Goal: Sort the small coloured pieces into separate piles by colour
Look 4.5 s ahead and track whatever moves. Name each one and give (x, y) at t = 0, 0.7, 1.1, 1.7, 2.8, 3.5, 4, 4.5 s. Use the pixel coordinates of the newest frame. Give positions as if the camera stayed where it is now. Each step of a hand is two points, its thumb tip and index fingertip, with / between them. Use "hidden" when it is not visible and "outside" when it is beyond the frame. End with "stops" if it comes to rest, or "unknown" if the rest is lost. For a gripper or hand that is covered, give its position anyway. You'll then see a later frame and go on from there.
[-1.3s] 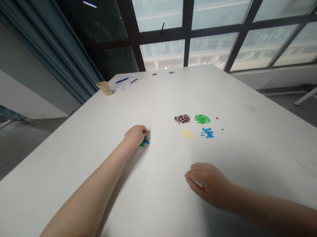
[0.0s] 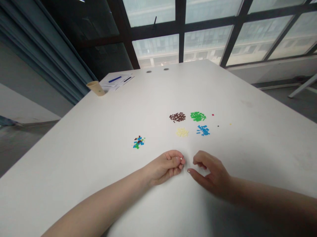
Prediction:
tiny white bead: (181, 159) (184, 165) (225, 109) (230, 111) hidden hidden hidden hidden
small brown piece: hidden hidden hidden hidden hidden (166, 139) (182, 158) (183, 157)
left hand: (180, 160)/(181, 159) (185, 165)/(185, 159) (184, 162)/(184, 160) (182, 156)/(184, 160) (138, 135)/(136, 139) (164, 138)/(165, 139) (180, 158)/(182, 158) (182, 159)/(183, 159)
right hand: (191, 169)/(194, 170) (189, 168)/(184, 168) (225, 113)/(224, 112) (232, 113)/(230, 113) (191, 173)/(202, 175) stops

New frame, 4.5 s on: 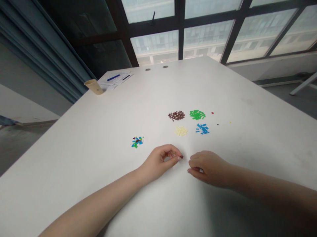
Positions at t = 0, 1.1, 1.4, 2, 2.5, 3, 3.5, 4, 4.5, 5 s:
small brown piece: (182, 157) (173, 118) (171, 117) hidden hidden hidden hidden hidden hidden hidden
small blue piece: hidden hidden hidden hidden hidden (159, 130) (165, 138) (174, 149) (179, 157) (210, 129)
left hand: (180, 158)/(181, 158) (182, 165)/(185, 167) (183, 166)/(187, 167) (136, 136)/(140, 137) (140, 138)/(142, 139) (146, 134)/(150, 131) (156, 137)/(162, 137) (174, 149)/(173, 143) (178, 156)/(179, 149) (180, 156)/(181, 154)
right hand: (191, 169)/(200, 173) (175, 119)/(174, 120) (173, 117)/(172, 119) (187, 170)/(189, 175) (186, 168)/(188, 172) (186, 168)/(188, 172) (185, 168)/(186, 172) (186, 168)/(188, 173) (182, 162)/(178, 157) (211, 128)/(214, 132)

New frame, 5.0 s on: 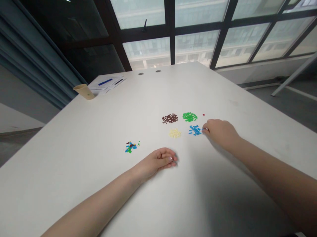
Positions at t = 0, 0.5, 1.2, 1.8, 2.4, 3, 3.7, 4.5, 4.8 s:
small green piece: (140, 142) (140, 142) (155, 150) (170, 158) (173, 164) (183, 144) (198, 117) hidden hidden
left hand: (174, 158)/(176, 156) (174, 156)/(175, 156) (139, 142)/(139, 144) (170, 158)/(169, 155) (174, 162)/(174, 156) (176, 165)/(176, 154) (171, 159)/(174, 150) (126, 145)/(128, 144) (132, 140)/(133, 140)
right hand: (203, 130)/(205, 133) (206, 129)/(207, 132) (192, 172)/(188, 172) (189, 171)/(190, 173) (183, 166)/(184, 167) (189, 144)/(185, 145) (200, 118)/(199, 119) (187, 202)/(194, 204) (187, 203)/(193, 205)

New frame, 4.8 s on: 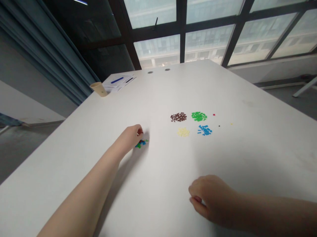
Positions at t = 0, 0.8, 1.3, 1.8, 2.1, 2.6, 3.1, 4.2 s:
small brown piece: (138, 135) (178, 153) (178, 151) (183, 160) (185, 155) (180, 113) (171, 114) (169, 114)
left hand: (141, 136)/(142, 136) (174, 155)/(180, 154) (178, 154)/(178, 152) (184, 162)/(185, 159) (185, 162)/(187, 153) (187, 166)/(187, 158) (188, 169)/(189, 161) (187, 166)/(189, 162)
right hand: (194, 201)/(200, 204) (194, 201)/(200, 203) (194, 201)/(201, 204) (188, 161)/(181, 159) (189, 152)/(184, 152) (183, 112)/(181, 112) (173, 112)/(172, 111) (171, 112)/(169, 111)

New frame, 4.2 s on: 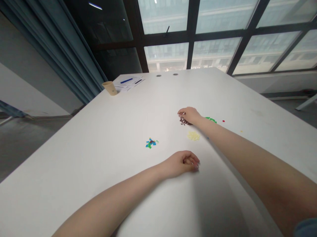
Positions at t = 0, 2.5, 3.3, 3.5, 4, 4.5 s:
small blue piece: hidden hidden (187, 147) (195, 158) (196, 161) (200, 160)
left hand: (200, 169)/(200, 165) (148, 142)/(149, 143) (189, 147)/(187, 145) (198, 160)/(195, 157) (198, 163)/(193, 158) (198, 158)/(198, 167)
right hand: (181, 115)/(178, 114) (184, 116)/(184, 113) (198, 161)/(199, 168) (204, 165)/(209, 172) (199, 166)/(197, 161) (200, 163)/(199, 160)

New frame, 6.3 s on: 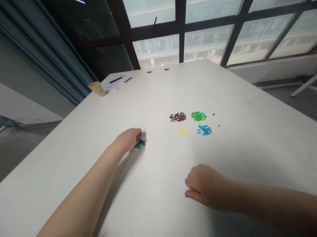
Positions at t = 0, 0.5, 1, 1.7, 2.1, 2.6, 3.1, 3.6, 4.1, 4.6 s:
small blue piece: hidden (138, 139) (162, 150) (180, 152) (181, 153) (183, 157) (184, 156) (212, 129) hidden hidden
left hand: (136, 140)/(140, 139) (137, 139)/(138, 141) (159, 150)/(160, 151) (180, 154)/(180, 152) (181, 155)/(179, 154) (182, 159)/(181, 159) (182, 160)/(180, 159) (181, 158)/(180, 159) (178, 153)/(179, 154) (134, 141)/(137, 140)
right hand: (187, 195)/(195, 192) (188, 194)/(195, 192) (188, 194)/(195, 192) (188, 194)/(195, 192) (187, 177)/(193, 180) (189, 159)/(186, 159) (190, 155)/(187, 155) (215, 128)/(213, 130) (216, 126)/(214, 129) (203, 181)/(204, 184)

